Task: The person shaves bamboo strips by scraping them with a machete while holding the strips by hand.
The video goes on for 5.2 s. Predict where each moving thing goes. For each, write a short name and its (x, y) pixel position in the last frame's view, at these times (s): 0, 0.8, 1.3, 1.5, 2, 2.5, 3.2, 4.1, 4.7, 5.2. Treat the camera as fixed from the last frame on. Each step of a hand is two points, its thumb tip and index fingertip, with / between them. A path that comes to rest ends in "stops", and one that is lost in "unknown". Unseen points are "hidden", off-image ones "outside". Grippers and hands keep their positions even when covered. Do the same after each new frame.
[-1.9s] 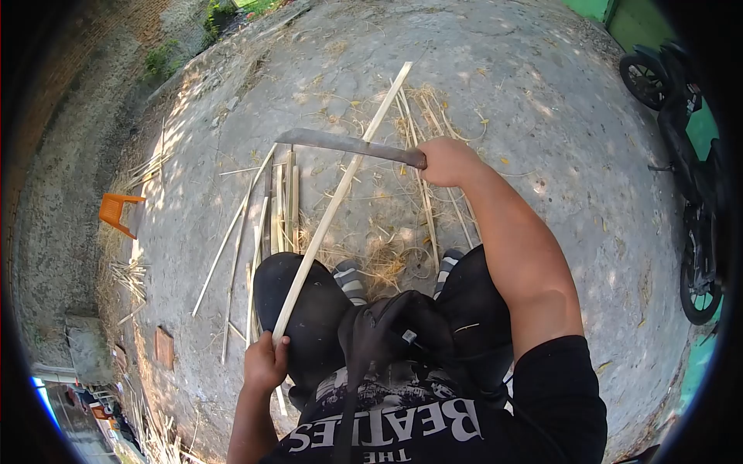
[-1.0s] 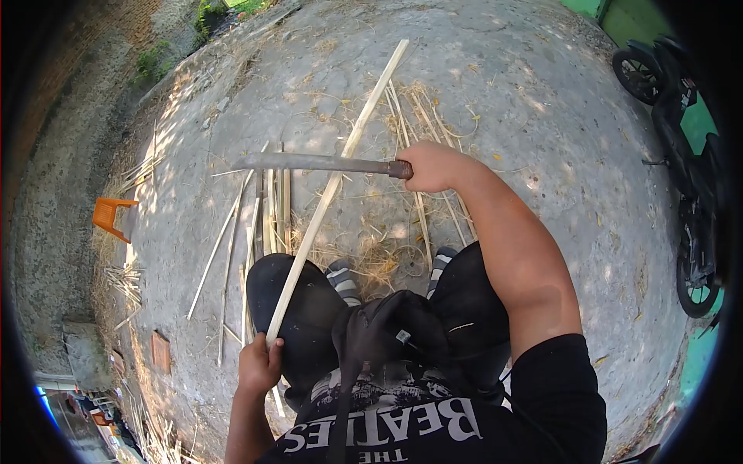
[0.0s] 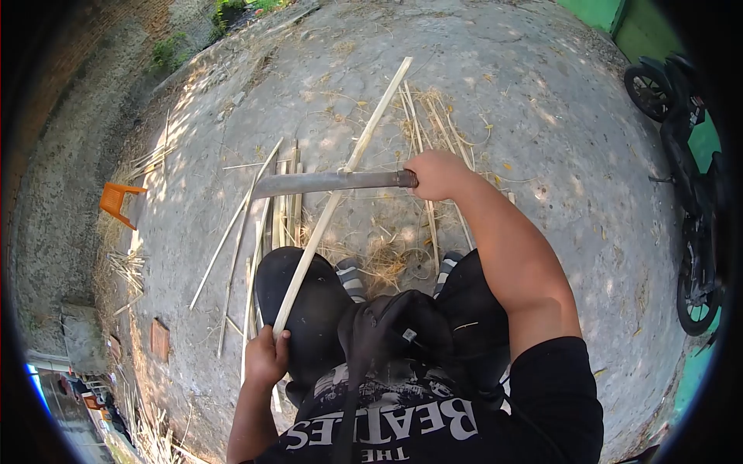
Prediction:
machete with brown handle: (353, 180) (337, 196) (356, 165) (337, 217) (353, 170) (374, 135) (379, 121) (375, 157) (381, 160) (360, 177)
long pale bamboo strip: (334, 200) (335, 191) (333, 193) (336, 187) (337, 191) (336, 196) (337, 185) (330, 220) (319, 235) (321, 225)
left hand: (286, 332)/(273, 343) (289, 333)/(275, 344) (287, 330)/(273, 342) (288, 330)/(276, 341) (287, 329)/(274, 341) (286, 329)/(273, 340) (285, 332)/(273, 343) (276, 359)/(266, 369) (264, 374)/(255, 383) (256, 374)/(248, 383)
right hand: (420, 188)/(418, 184) (409, 205)/(404, 199) (418, 185)/(419, 179) (400, 215)/(398, 207) (424, 188)/(416, 184) (427, 168)/(426, 163) (437, 166)/(433, 162) (436, 178)/(431, 175) (441, 177)/(435, 173) (426, 192)/(420, 188)

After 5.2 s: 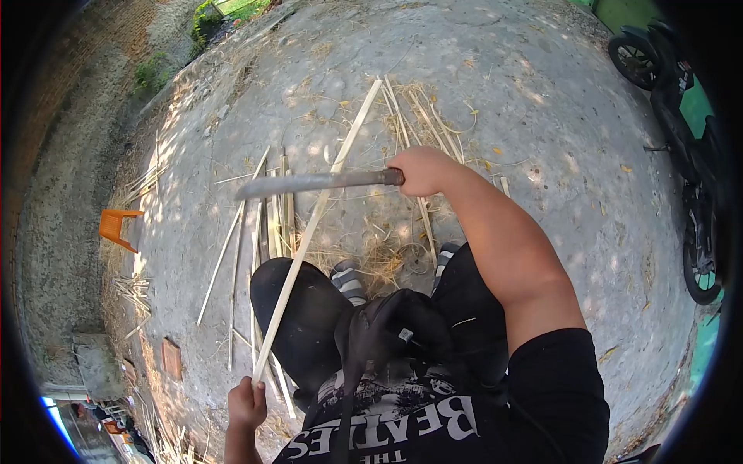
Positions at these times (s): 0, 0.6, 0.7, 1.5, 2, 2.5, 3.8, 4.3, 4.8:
machete with brown handle: (340, 180) (330, 226) (343, 168) (362, 146) (328, 218) (358, 134) (395, 131) (345, 203) (412, 124)
long pale bamboo strip: (310, 231) (307, 225) (310, 233) (290, 245) (306, 232) (282, 237) (294, 250) (302, 244) (285, 239)
left hand: (261, 384)/(255, 393) (260, 378)/(255, 391) (254, 388)/(248, 399) (246, 391)/(239, 400) (259, 383)/(252, 392) (246, 390)/(240, 397) (239, 394)/(233, 402) (247, 384)/(244, 396) (243, 388)/(244, 399)
right hand: (409, 187)/(403, 184) (394, 202)/(387, 198) (410, 178)/(403, 174) (426, 169)/(421, 166) (394, 201)/(388, 197) (419, 165)/(415, 161) (451, 160)/(447, 156) (413, 196)/(407, 191) (449, 162)/(453, 159)

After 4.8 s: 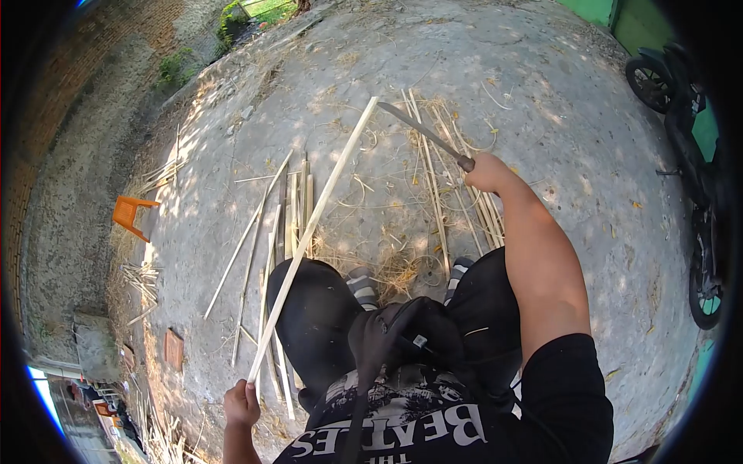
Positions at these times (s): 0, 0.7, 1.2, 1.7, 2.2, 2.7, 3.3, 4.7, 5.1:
machete with brown handle: (437, 139) (402, 101) (358, 184) (333, 228) (333, 239) (335, 253) (338, 244) (346, 218) (384, 159)
long pale bamboo strip: (305, 241) (315, 217) (344, 222) (329, 213) (336, 212) (342, 208) (343, 208) (327, 226) (339, 240)
left hand: (250, 382)/(248, 393) (279, 370)/(282, 375) (285, 352)/(289, 365) (281, 352)/(291, 372) (284, 348)/(292, 367) (285, 344)/(291, 365) (283, 342)/(292, 363) (262, 362)/(270, 385) (258, 372)/(263, 390)
right hand: (469, 177)/(473, 175) (444, 156)/(449, 151) (424, 197)/(419, 192) (402, 218)/(394, 215) (401, 220)/(394, 215) (398, 227)/(392, 221) (400, 223)/(391, 222) (412, 222)/(407, 218) (438, 180)/(435, 176)

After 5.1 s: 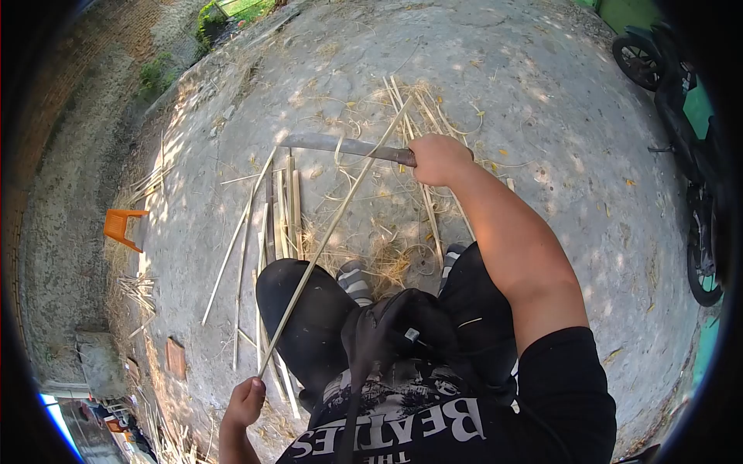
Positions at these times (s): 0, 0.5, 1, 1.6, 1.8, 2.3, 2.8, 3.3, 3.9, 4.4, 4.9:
machete with brown handle: (366, 150) (357, 160) (356, 163) (396, 118) (364, 148) (402, 121) (368, 145) (472, 99) (416, 42) (291, 107) (274, 126)
long pale bamboo strip: (326, 237) (317, 238) (316, 227) (324, 234) (315, 225) (306, 246) (303, 225) (304, 227) (219, 98) (86, 121) (95, 167)
left hand: (256, 377)/(262, 395) (247, 382)/(255, 401) (261, 375)/(269, 394) (253, 378)/(260, 395) (259, 373)/(268, 393) (250, 379)/(257, 401) (256, 374)/(264, 396) (246, 380)/(256, 398) (211, 269)/(233, 286) (92, 145)/(158, 131) (115, 191)/(165, 142)
right hand: (423, 168)/(420, 164) (425, 168)/(418, 164) (422, 178)/(419, 174) (445, 151)/(444, 149) (430, 171)/(427, 167) (453, 150)/(453, 148) (431, 167)/(426, 163) (471, 136)/(474, 140) (416, 115)/(428, 116) (347, 196)/(338, 168) (352, 227)/(352, 210)

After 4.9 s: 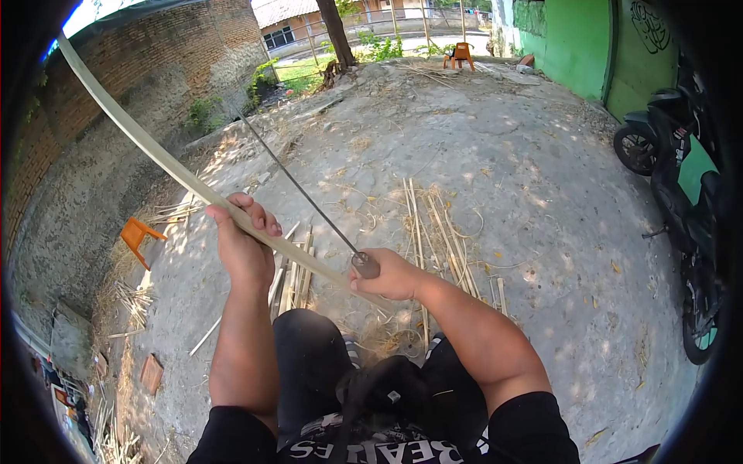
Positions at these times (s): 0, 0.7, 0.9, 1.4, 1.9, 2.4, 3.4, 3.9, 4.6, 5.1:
machete with brown handle: (313, 205) (351, 177) (331, 200) (361, 215) (337, 253) (344, 247) (324, 281) (327, 278) (317, 303) (321, 305)
long pale bamboo strip: (193, 183) (266, 268) (272, 278) (312, 256) (319, 260) (315, 266) (313, 281) (317, 281) (327, 277) (329, 282)
left hand: (205, 207)/(244, 192) (174, 254)/(154, 225) (171, 261)/(168, 253) (264, 360)/(253, 373) (294, 342)/(278, 354) (277, 344)/(268, 349) (269, 353)/(261, 337) stops
right hand: (353, 288)/(355, 277) (391, 281)/(397, 270) (387, 277)/(390, 269) (408, 248)/(419, 241) (385, 276)/(386, 268) (385, 274)/(388, 268) (378, 294)/(375, 291) (380, 291)/(376, 288) (372, 298)/(370, 293) (377, 301)/(370, 298)

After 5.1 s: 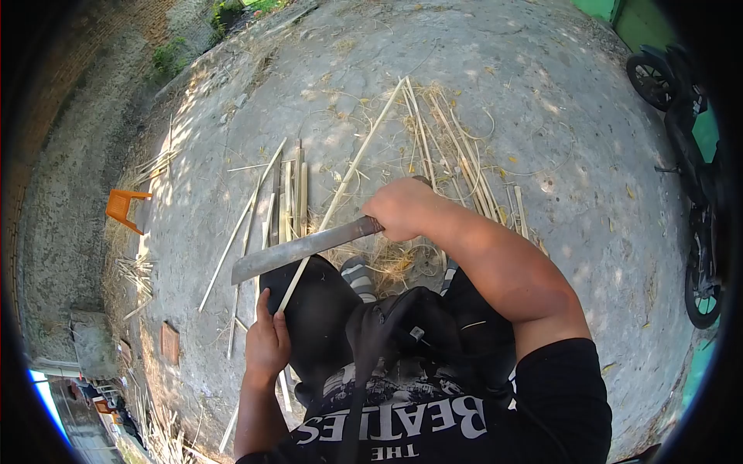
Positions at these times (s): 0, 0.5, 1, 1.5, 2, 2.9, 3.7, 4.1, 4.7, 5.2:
machete with brown handle: (325, 240) (332, 215) (353, 171) (358, 168) (340, 193) (342, 214) (367, 161) (340, 212) (377, 147) (328, 225)
long pale bamboo strip: (331, 208) (331, 206) (330, 211) (335, 219) (328, 216) (331, 219) (320, 226) (327, 216) (310, 224) (303, 219)
left hand: (278, 313)/(263, 291) (279, 313)/(264, 290) (299, 321)/(260, 288) (285, 322)/(266, 304) (285, 334)/(280, 347) (279, 336)/(274, 351) (269, 343)/(264, 357) (275, 334)/(270, 348) (260, 346)/(258, 360) (264, 345)/(263, 359)
right hand: (394, 226)/(385, 222) (399, 215)/(396, 210) (417, 189)/(414, 184) (428, 181)/(420, 177) (407, 205)/(399, 201) (411, 205)/(403, 200) (433, 178)/(428, 171) (401, 218)/(400, 209) (442, 170)/(444, 162) (392, 213)/(390, 204)

